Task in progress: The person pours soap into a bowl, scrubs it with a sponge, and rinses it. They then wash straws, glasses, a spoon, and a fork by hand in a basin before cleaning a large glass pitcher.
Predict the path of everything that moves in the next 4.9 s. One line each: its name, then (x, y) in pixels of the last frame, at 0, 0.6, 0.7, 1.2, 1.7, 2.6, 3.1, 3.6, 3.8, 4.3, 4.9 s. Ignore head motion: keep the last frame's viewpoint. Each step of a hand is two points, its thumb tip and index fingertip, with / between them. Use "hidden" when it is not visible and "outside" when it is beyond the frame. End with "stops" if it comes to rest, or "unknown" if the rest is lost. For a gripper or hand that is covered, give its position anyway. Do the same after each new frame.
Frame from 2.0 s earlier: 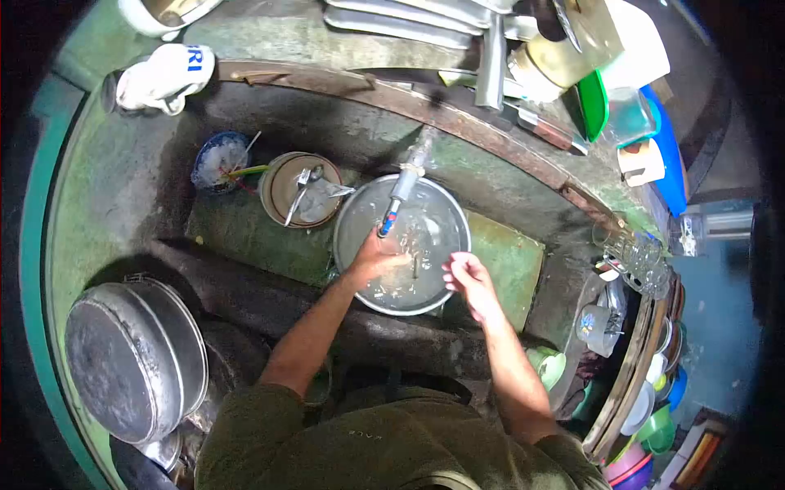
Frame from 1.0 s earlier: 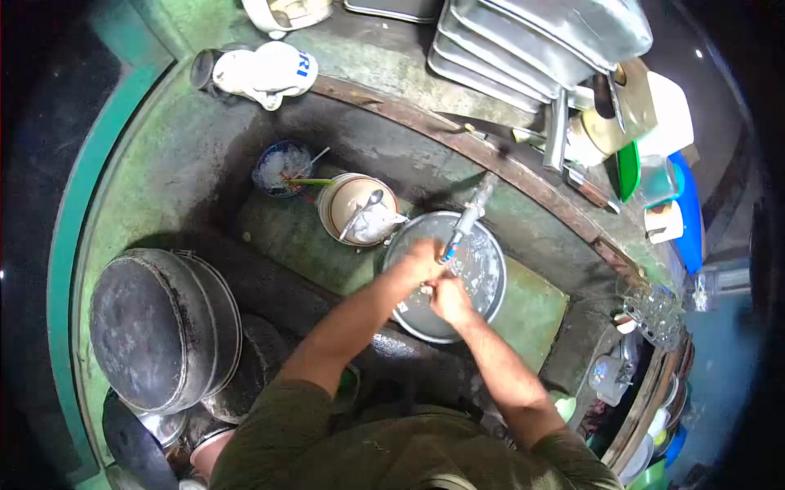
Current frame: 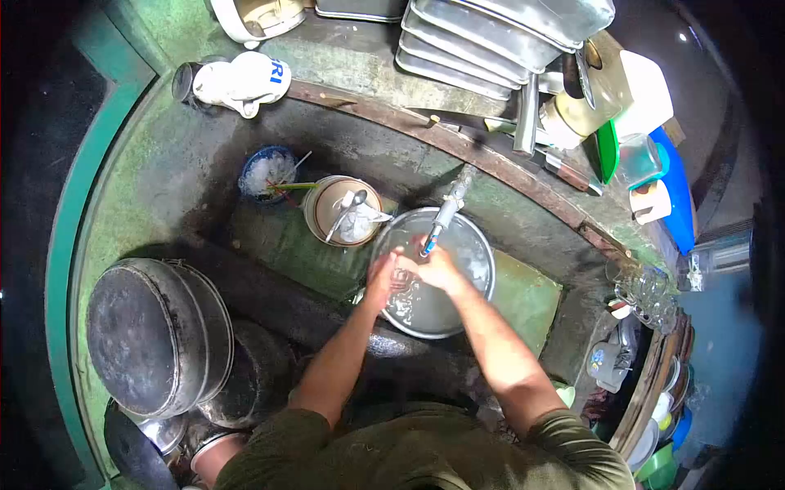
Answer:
clear glass mug: (401, 277) (407, 262) (405, 268) (405, 287) (630, 303) (607, 256) stops
clear glass mug: hidden hidden hidden hidden hidden (440, 283) (435, 292) (416, 266) (409, 260) (406, 264) (391, 274)
left hand: (391, 255)/(405, 252) (409, 242)/(411, 238) (397, 252)/(407, 255) (391, 278)/(401, 273) (448, 302)/(442, 292) (452, 296)/(445, 288) (420, 270)/(433, 272) (418, 281)/(421, 242) (417, 270)/(422, 236) (396, 244)/(413, 248) (373, 260)/(393, 257)
right hand: (401, 266)/(409, 250) (409, 276)/(407, 266) (416, 268)/(414, 259) (425, 278)/(427, 279) (633, 298)/(628, 279) (537, 324)/(521, 321) (453, 280)/(460, 271) (422, 284)/(427, 266) (418, 281)/(425, 273) (415, 272)/(425, 259) (398, 262)/(408, 257)

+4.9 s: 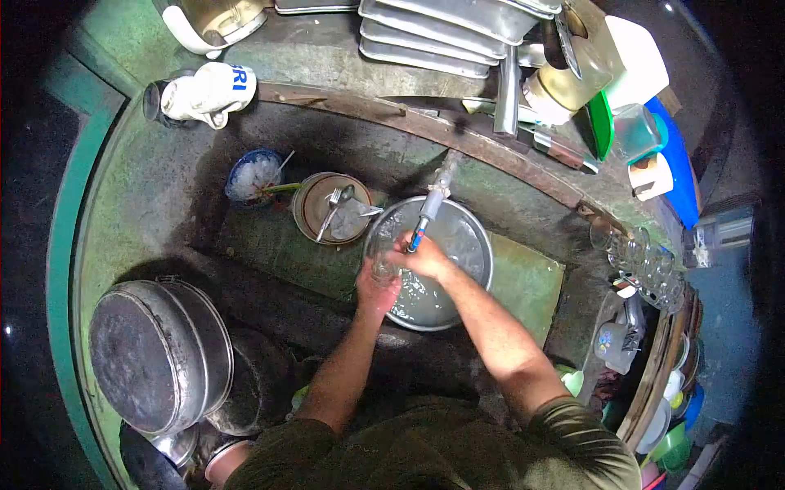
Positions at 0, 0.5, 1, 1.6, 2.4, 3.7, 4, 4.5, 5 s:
clear glass mug: (384, 269) (406, 258) (402, 283) (639, 271) (588, 223) stops
clear glass mug: hidden hidden hidden hidden hidden (421, 270) (400, 253) (409, 250) (407, 261)
left hand: (364, 257)/(384, 252) (406, 263)/(412, 249) (382, 277)/(390, 266) (414, 287)/(419, 283) (451, 254)/(456, 238) (410, 255)/(404, 244) (407, 255)/(387, 235) (400, 233)/(413, 234) (387, 234)/(401, 234)
right hand: (388, 258)/(399, 251) (403, 277)/(407, 276) (421, 286)/(426, 285) (633, 279)/(627, 254) (513, 297)/(505, 295) (430, 285)/(433, 254) (413, 272)/(410, 264) (409, 265)/(407, 261) (405, 279)/(411, 279)

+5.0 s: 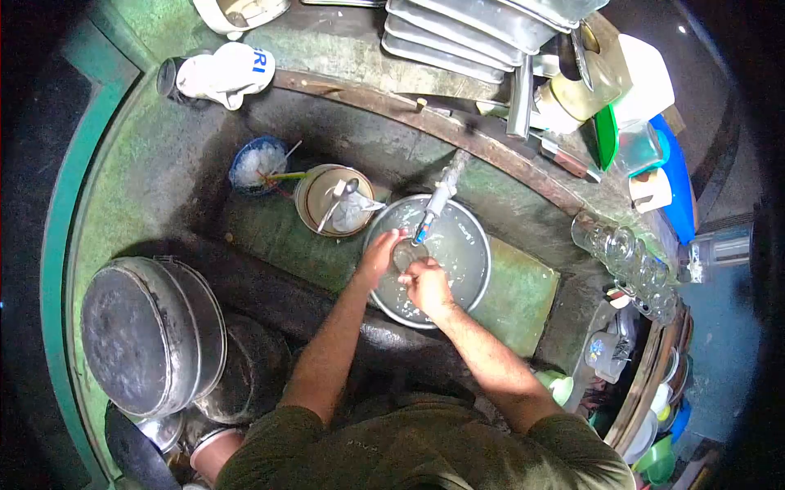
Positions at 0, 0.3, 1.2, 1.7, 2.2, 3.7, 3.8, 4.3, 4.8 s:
clear glass mug: (408, 256) (413, 254) (400, 277) (429, 241) (410, 124) (415, 128) stops
left hand: (390, 228)/(404, 230) (401, 224)/(415, 233) (385, 275)/(386, 267) (427, 296)/(389, 218) (427, 150)/(397, 95) (350, 219)/(349, 200) (352, 220)/(356, 202) (336, 197)/(341, 188) (349, 199)/(352, 196)
right hand: (405, 273)/(412, 274) (404, 272)/(413, 271) (412, 287)/(414, 287) (473, 232)/(430, 197) (476, 315)/(470, 311) (476, 341)/(475, 342) (476, 341)/(474, 342) (475, 344)/(474, 345) (480, 347)/(478, 348)

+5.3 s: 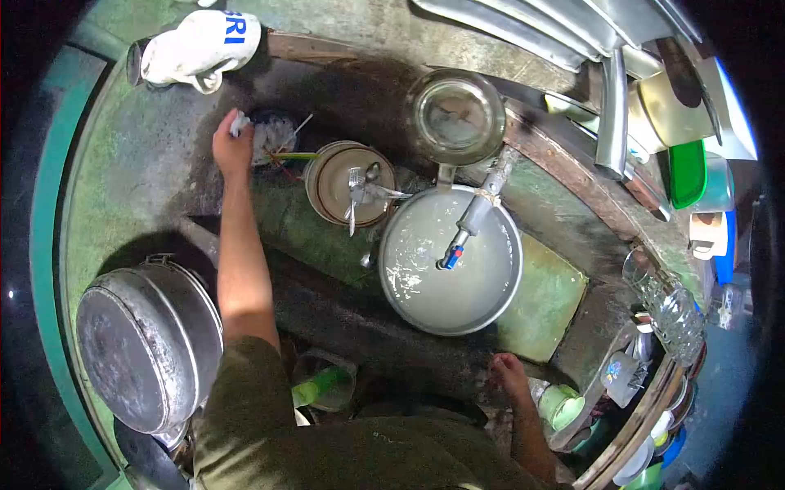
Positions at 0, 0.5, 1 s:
small whitish ice chunk: (370, 196) (364, 197) (239, 113)
left hand: (254, 126)/(239, 113) (357, 200)/(358, 197) (266, 127)/(256, 121)

